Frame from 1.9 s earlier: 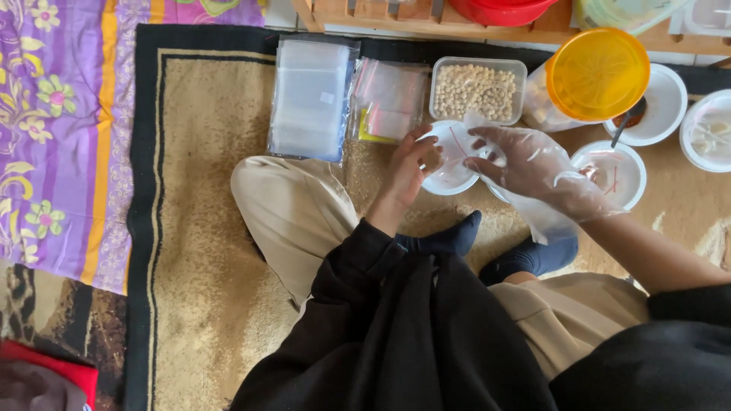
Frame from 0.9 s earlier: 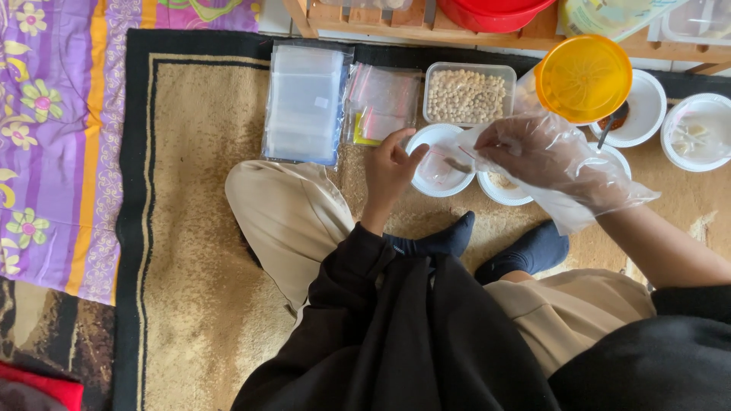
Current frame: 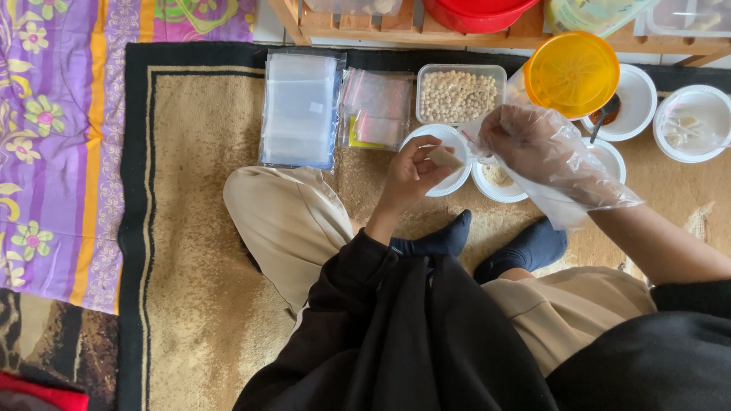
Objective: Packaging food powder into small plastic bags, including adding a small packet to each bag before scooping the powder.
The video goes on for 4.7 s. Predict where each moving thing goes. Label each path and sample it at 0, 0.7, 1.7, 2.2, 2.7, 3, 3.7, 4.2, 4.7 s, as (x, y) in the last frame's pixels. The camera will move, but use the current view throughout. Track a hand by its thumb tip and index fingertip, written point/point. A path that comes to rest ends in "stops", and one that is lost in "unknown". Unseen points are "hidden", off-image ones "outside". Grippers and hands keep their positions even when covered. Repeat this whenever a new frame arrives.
small zip bag filled with powder: (452, 152) (458, 145) (456, 171) (452, 172) (452, 172) (453, 173) (452, 170) (454, 172) (452, 176)
left hand: (451, 173)/(440, 144) (449, 167)/(445, 154) (458, 168)/(457, 162) (457, 169)/(454, 163) (459, 170)/(456, 165) (460, 170)/(458, 165) (453, 168)/(456, 165) (448, 164)/(452, 164) (457, 171)/(456, 171)
right hand: (486, 137)/(484, 140) (489, 150)/(488, 137) (472, 166)/(474, 166) (464, 167)/(464, 164) (461, 169)/(464, 168) (461, 169)/(462, 166) (460, 170)/(464, 166) (465, 170)/(470, 168) (456, 164)/(462, 167)

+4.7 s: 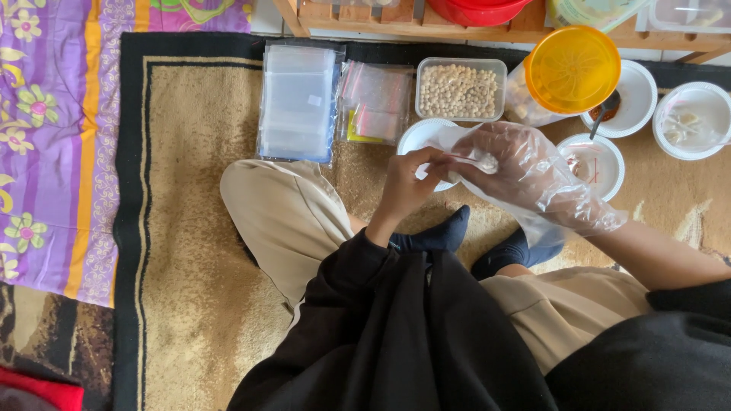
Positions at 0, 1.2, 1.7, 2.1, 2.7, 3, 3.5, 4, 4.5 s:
small zip bag filled with powder: (450, 169) (446, 145) (449, 158) (444, 159) (447, 160) (449, 161) (446, 164) (446, 156) (450, 160)
left hand: (455, 164)/(454, 164) (435, 147)/(437, 150) (451, 157)/(449, 151) (440, 150)/(435, 159) (439, 151)/(433, 160) (448, 154)/(444, 160) (443, 156)/(440, 163) (431, 150)/(428, 152) (443, 157)/(440, 158)
right hand: (455, 156)/(460, 159) (474, 128)/(473, 127) (463, 151)/(451, 115) (454, 153)/(445, 123) (460, 154)/(465, 156) (450, 161)/(456, 157) (455, 161)/(461, 161) (459, 152)/(462, 155) (462, 156)/(464, 157)

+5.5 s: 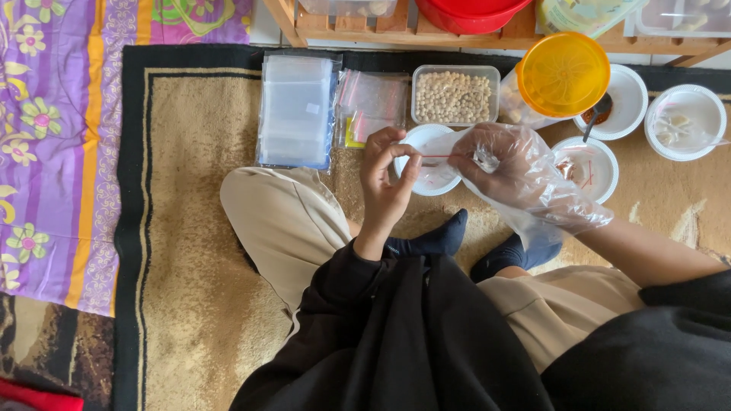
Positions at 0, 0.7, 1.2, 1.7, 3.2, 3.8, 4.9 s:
small zip bag filled with powder: (435, 159) (447, 152) (450, 148) (440, 164) stops
left hand: (418, 156)/(415, 159) (434, 162)/(431, 161) (402, 149)/(389, 120) (432, 163)/(431, 157) (422, 158)/(421, 163) (427, 159)/(425, 159) (432, 160)/(431, 162)
right hand: (455, 153)/(455, 158) (473, 139)/(471, 144) (471, 135)/(472, 139) (451, 156)/(454, 163) (456, 159)/(458, 164) (455, 160)/(459, 163) (453, 160)/(452, 161)

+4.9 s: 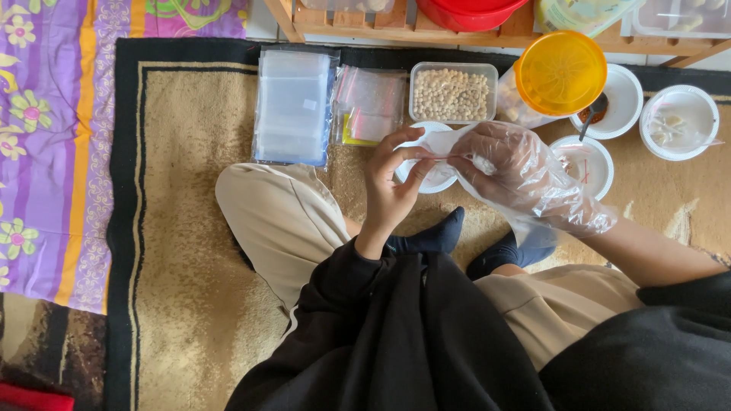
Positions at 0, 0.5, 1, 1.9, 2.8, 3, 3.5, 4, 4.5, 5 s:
small zip bag filled with powder: (439, 162) (439, 163) (440, 156) (445, 158) (550, 81) stops
left hand: (432, 156)/(431, 159) (427, 159)/(424, 162) (423, 153)/(421, 152) (447, 163)/(441, 162) (407, 142)/(409, 142) (388, 133)/(395, 138) (347, 131)/(339, 124) (353, 136)/(355, 124) (360, 135)/(362, 114) (347, 120)/(350, 118)
right hand: (453, 157)/(452, 157) (453, 159)/(453, 160) (463, 152)/(464, 154) (455, 156)/(453, 156) (570, 67)/(565, 67) (583, 69)/(584, 56) (507, 97)/(501, 85) (433, 173)/(424, 159) (429, 171)/(416, 164) (425, 166)/(414, 160)

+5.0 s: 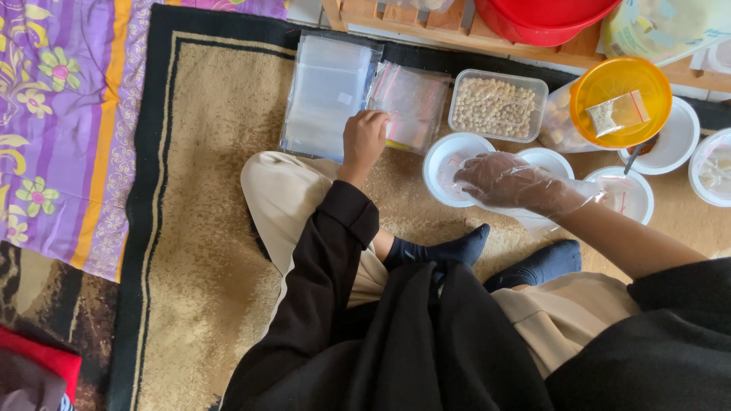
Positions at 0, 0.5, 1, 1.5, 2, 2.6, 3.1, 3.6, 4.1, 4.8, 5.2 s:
small empty zip bag: hidden (450, 175) (451, 178) (395, 176) (393, 164) (519, 175) (507, 168) (485, 177) (492, 190) (491, 188) (485, 187)
left hand: (386, 123)/(389, 121) (446, 167)/(442, 172) (457, 180)/(445, 180) (401, 184)/(397, 185) (405, 171)/(397, 170) (384, 116)/(381, 77) (394, 116)/(383, 100) (487, 193)/(499, 161) (503, 206)/(501, 174) (485, 188)/(485, 174) (481, 184)/(476, 178)
right hand: (468, 188)/(455, 178) (456, 175)/(455, 166) (472, 168)/(468, 158) (427, 126)/(415, 115) (419, 141)/(413, 129) (535, 183)/(531, 183) (520, 173)/(516, 165) (492, 178)/(495, 150) (495, 184)/(498, 157) (492, 184)/(495, 152) (492, 196)/(489, 153)

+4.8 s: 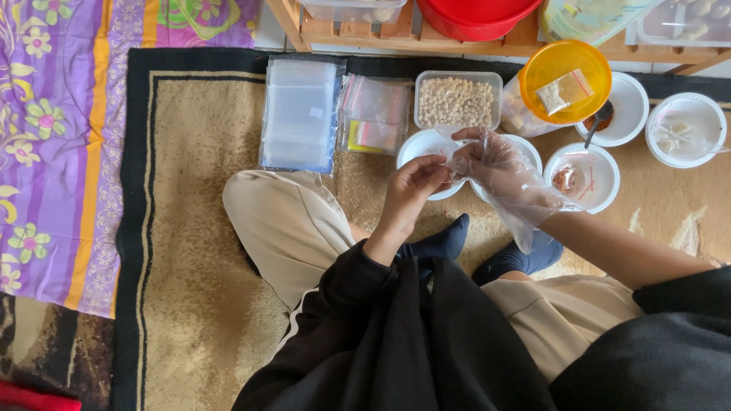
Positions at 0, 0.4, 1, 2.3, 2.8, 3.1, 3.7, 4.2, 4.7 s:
small empty zip bag: (451, 170) (446, 170) (446, 171) (445, 171) (447, 173) (447, 175) (443, 172) (436, 166) (435, 179)
left hand: (445, 170)/(445, 158) (442, 167)/(437, 164) (442, 168)/(439, 168) (436, 165)/(440, 165) (446, 174)/(446, 173) (445, 178)/(443, 177) (443, 179)/(441, 180) (444, 173)/(424, 150) (445, 187)/(445, 153)
right hand: (452, 166)/(450, 136) (454, 178)/(444, 138) (462, 178)/(443, 141) (462, 172)/(448, 134) (454, 169)/(454, 135) (458, 175)/(451, 164) (456, 174)/(449, 172) (454, 156)/(454, 169) (437, 183)/(440, 175)

